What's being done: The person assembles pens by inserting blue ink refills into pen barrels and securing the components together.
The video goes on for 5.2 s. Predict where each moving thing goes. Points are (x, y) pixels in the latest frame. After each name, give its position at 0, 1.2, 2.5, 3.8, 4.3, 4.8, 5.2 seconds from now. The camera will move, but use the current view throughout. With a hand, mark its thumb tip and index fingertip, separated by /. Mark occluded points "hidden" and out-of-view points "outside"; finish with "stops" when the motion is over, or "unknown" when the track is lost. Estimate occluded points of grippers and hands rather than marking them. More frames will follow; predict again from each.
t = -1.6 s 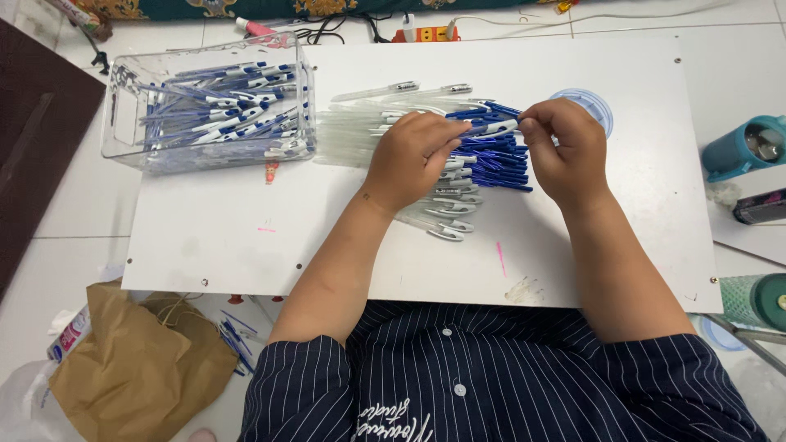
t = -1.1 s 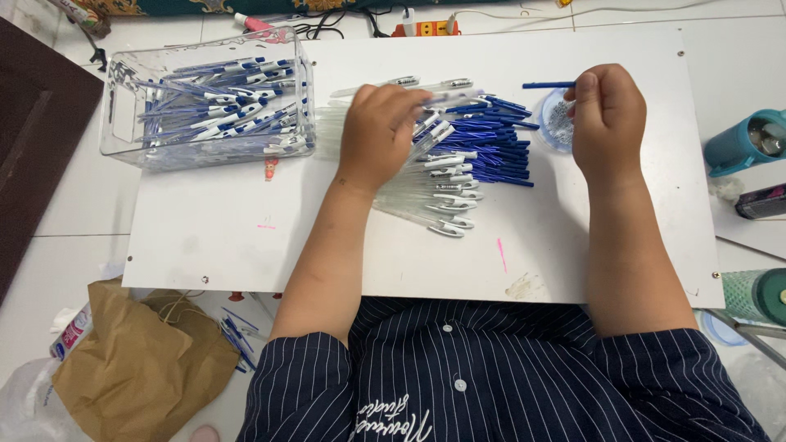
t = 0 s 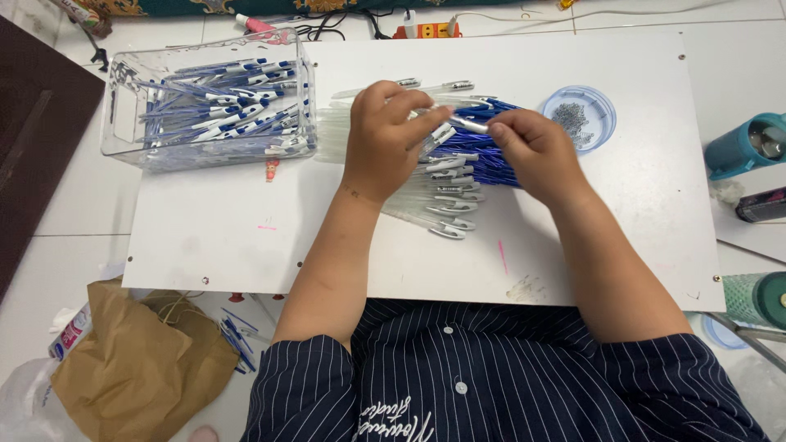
clear pen barrel with white clip: (447, 118) (458, 122) (433, 130) hidden hidden hidden hidden
bunch of clear pen barrels: hidden hidden hidden hidden (429, 131) (433, 156) (431, 159)
left hand: (428, 109)/(451, 111) (448, 120)/(471, 119) (433, 140)/(428, 117) (435, 144)/(414, 140) (428, 141)/(417, 138) (428, 159)/(431, 157) (433, 169)/(427, 150)
right hand: (494, 128)/(488, 129) (506, 112)/(480, 117) (584, 90)/(583, 114) (570, 95)/(571, 98) (569, 94)/(565, 100) (567, 96)/(565, 99) (562, 99)/(562, 102)

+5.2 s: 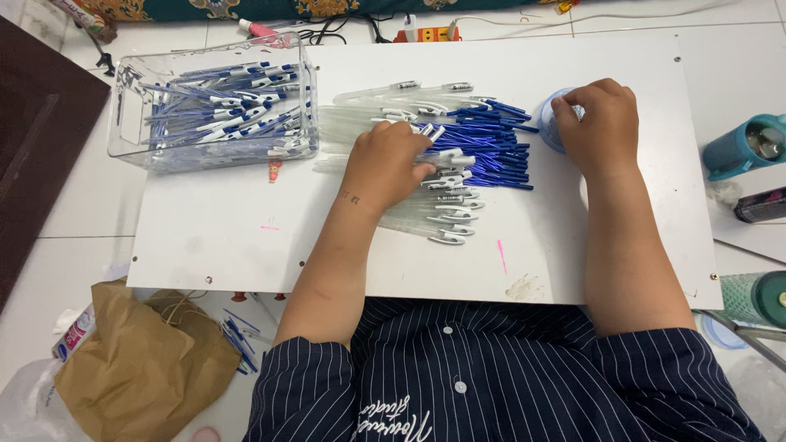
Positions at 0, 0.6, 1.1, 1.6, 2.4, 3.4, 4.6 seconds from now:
bunch of clear pen barrels: (430, 160) (411, 156) stops
clear pen barrel with white clip: hidden hidden hidden (212, 87) (454, 142) (424, 110) (429, 113)
blue ink refill: hidden hidden hidden hidden (469, 139) (496, 105) (487, 122)
left hand: (432, 169)/(426, 151) (424, 180)/(413, 145) (231, 87)/(245, 63) (223, 94)/(235, 86) (462, 157)/(470, 126) (418, 118)/(417, 113) (418, 110)/(433, 106)
right hand: (559, 101)/(559, 103) (556, 105)/(557, 106) (565, 98)/(566, 100) (567, 95)/(569, 95) (507, 123)/(503, 125) (559, 97)/(553, 109) (512, 126)/(506, 124)

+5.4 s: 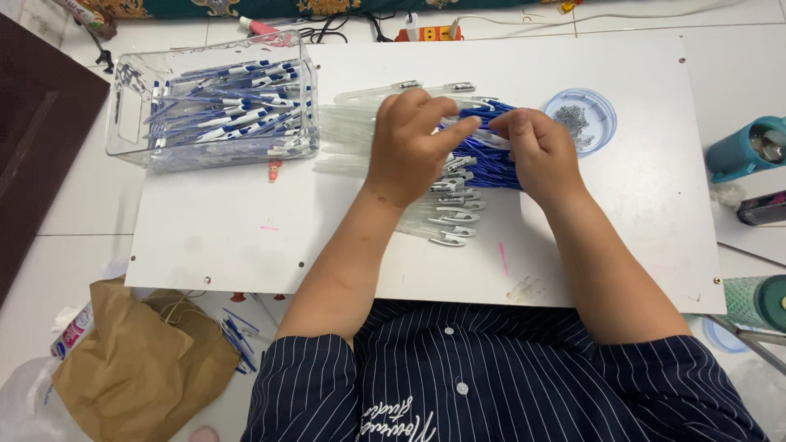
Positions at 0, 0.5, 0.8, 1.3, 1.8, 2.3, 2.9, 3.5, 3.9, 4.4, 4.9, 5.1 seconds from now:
clear pen barrel with white clip: (461, 125) (423, 124) (406, 144) hidden hidden hidden hidden hidden hidden hidden hidden hidden
clear pen barrel with white clip: hidden hidden hidden hidden (232, 81) (447, 127) (452, 144) (425, 128) (429, 124) (458, 134) (444, 121) (453, 130)
blue ink refill: hidden hidden hidden hidden hidden (457, 123) (467, 140) (501, 109) (489, 123) hidden hidden hidden
left hand: (448, 115)/(474, 121) (419, 134)/(426, 117) (407, 156)/(412, 140) (277, 67)/(285, 53) (255, 82)/(254, 87) (447, 137)/(459, 121) (451, 154)/(467, 147) (427, 135)/(439, 126) (429, 128)/(439, 116) (448, 129)/(469, 130) (435, 120)/(455, 115) (428, 124)/(463, 122)
right hand: (515, 109)/(491, 127) (548, 89)/(546, 109) (579, 86)/(589, 118) (588, 80)/(604, 117) (583, 80)/(586, 97) (514, 121)/(507, 111) (502, 126)/(498, 130) (557, 97)/(545, 111) (510, 116)/(508, 113) (494, 120)/(487, 151) (496, 123)/(486, 146) (492, 125)/(492, 162)

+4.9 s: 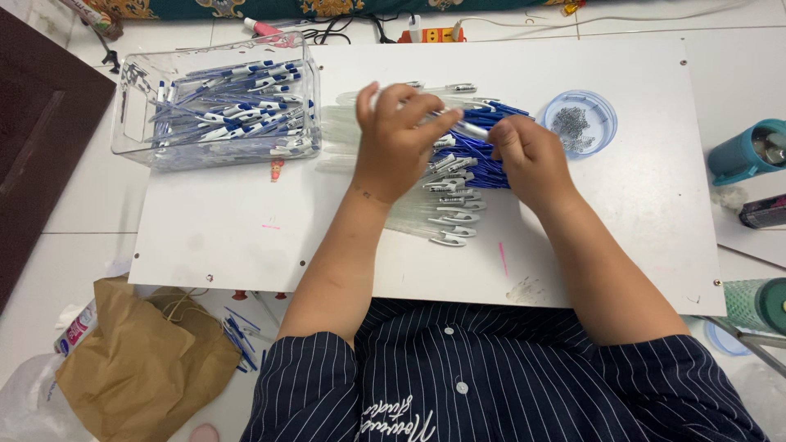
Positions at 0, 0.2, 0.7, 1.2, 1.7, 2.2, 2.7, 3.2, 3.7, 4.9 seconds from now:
clear pen barrel with white clip: (447, 120) (456, 129) (453, 129) (391, 94) (433, 119) (434, 120) (443, 132) (425, 157) hidden hidden
left hand: (438, 119)/(458, 114) (431, 122)/(465, 121) (433, 125)/(463, 123) (390, 105)/(413, 91) (448, 125)/(444, 122) (446, 123)/(449, 124) (462, 147)/(461, 128) (437, 164)/(442, 153) (302, 76)/(310, 71) (431, 83)/(435, 70)
right hand: (499, 122)/(489, 145) (495, 124)/(494, 161) (488, 128)/(499, 165) (519, 121)/(529, 132) (496, 123)/(500, 135) (482, 130)/(489, 116) (499, 122)/(497, 120) (590, 111)/(582, 102) (629, 90)/(620, 91) (471, 176)/(471, 129)

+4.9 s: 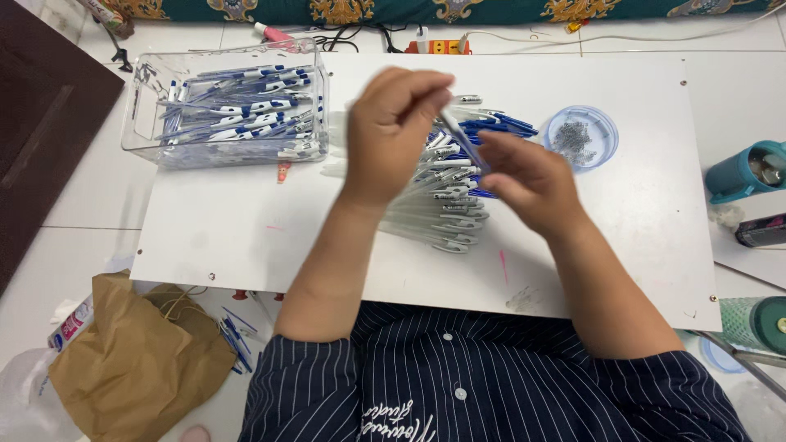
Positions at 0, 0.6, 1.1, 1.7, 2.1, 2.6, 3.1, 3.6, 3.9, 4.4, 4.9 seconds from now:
clear pen barrel with white clip: (459, 135) (477, 119) (482, 143) (476, 144) (451, 136) (431, 133) (436, 122) (452, 134) (454, 140) (472, 148) (449, 130)
blue ink refill: (463, 141) (479, 114) (493, 140) (514, 137) (536, 119) (571, 103) (510, 121) (522, 107) (495, 126) hidden hidden
left hand: (446, 93)/(450, 81) (469, 125)/(485, 129) (477, 145)/(493, 141) (472, 146)/(485, 145) (447, 137)/(454, 147) (431, 132)/(438, 140) (456, 127)/(454, 107) (457, 133)/(466, 128) (462, 139)/(466, 132) (477, 125)/(480, 141) (435, 111)/(450, 120)
right hand: (479, 185)/(481, 139) (480, 156)/(474, 157) (541, 125)/(532, 131) (561, 122)/(558, 154) (601, 110)/(591, 135) (644, 98)/(646, 121) (566, 109)/(550, 135) (575, 110)/(559, 123) (517, 130)/(514, 121) (502, 131)/(480, 148) (521, 123)/(508, 154)

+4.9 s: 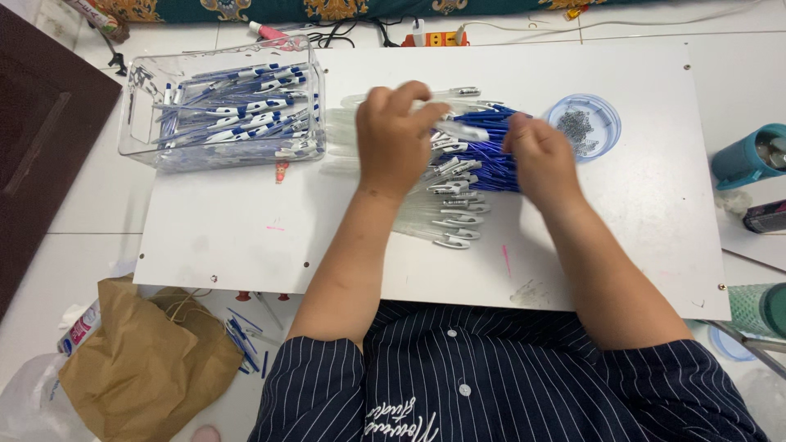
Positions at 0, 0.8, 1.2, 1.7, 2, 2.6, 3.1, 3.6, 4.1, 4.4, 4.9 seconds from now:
clear pen barrel with white clip: (442, 125) (405, 133) hidden hidden hidden hidden hidden hidden hidden hidden hidden
clear pen barrel with white clip: hidden hidden hidden hidden (235, 108) (462, 137) (456, 138) (418, 114) (427, 119) (435, 122) (461, 139)
blue ink refill: hidden hidden hidden hidden hidden (473, 135) (466, 138) (494, 109) (492, 117) hidden hidden
left hand: (428, 107)/(443, 115) (415, 140)/(420, 128) (340, 97)/(334, 78) (258, 133)/(262, 119) (249, 111)/(246, 101) (459, 143)/(474, 126) (451, 145)/(457, 134) (418, 121)/(423, 111) (424, 126)/(429, 114) (426, 133)/(440, 124) (451, 143)/(471, 139)
right hand: (516, 115)/(504, 147) (574, 107)/(572, 106) (586, 96)/(582, 99) (571, 108)/(571, 112) (575, 101)/(576, 98) (510, 131)/(501, 127) (502, 129)/(496, 149) (550, 99)/(536, 126) (520, 120)/(516, 113) (509, 110)/(505, 111) (497, 121)/(484, 139)

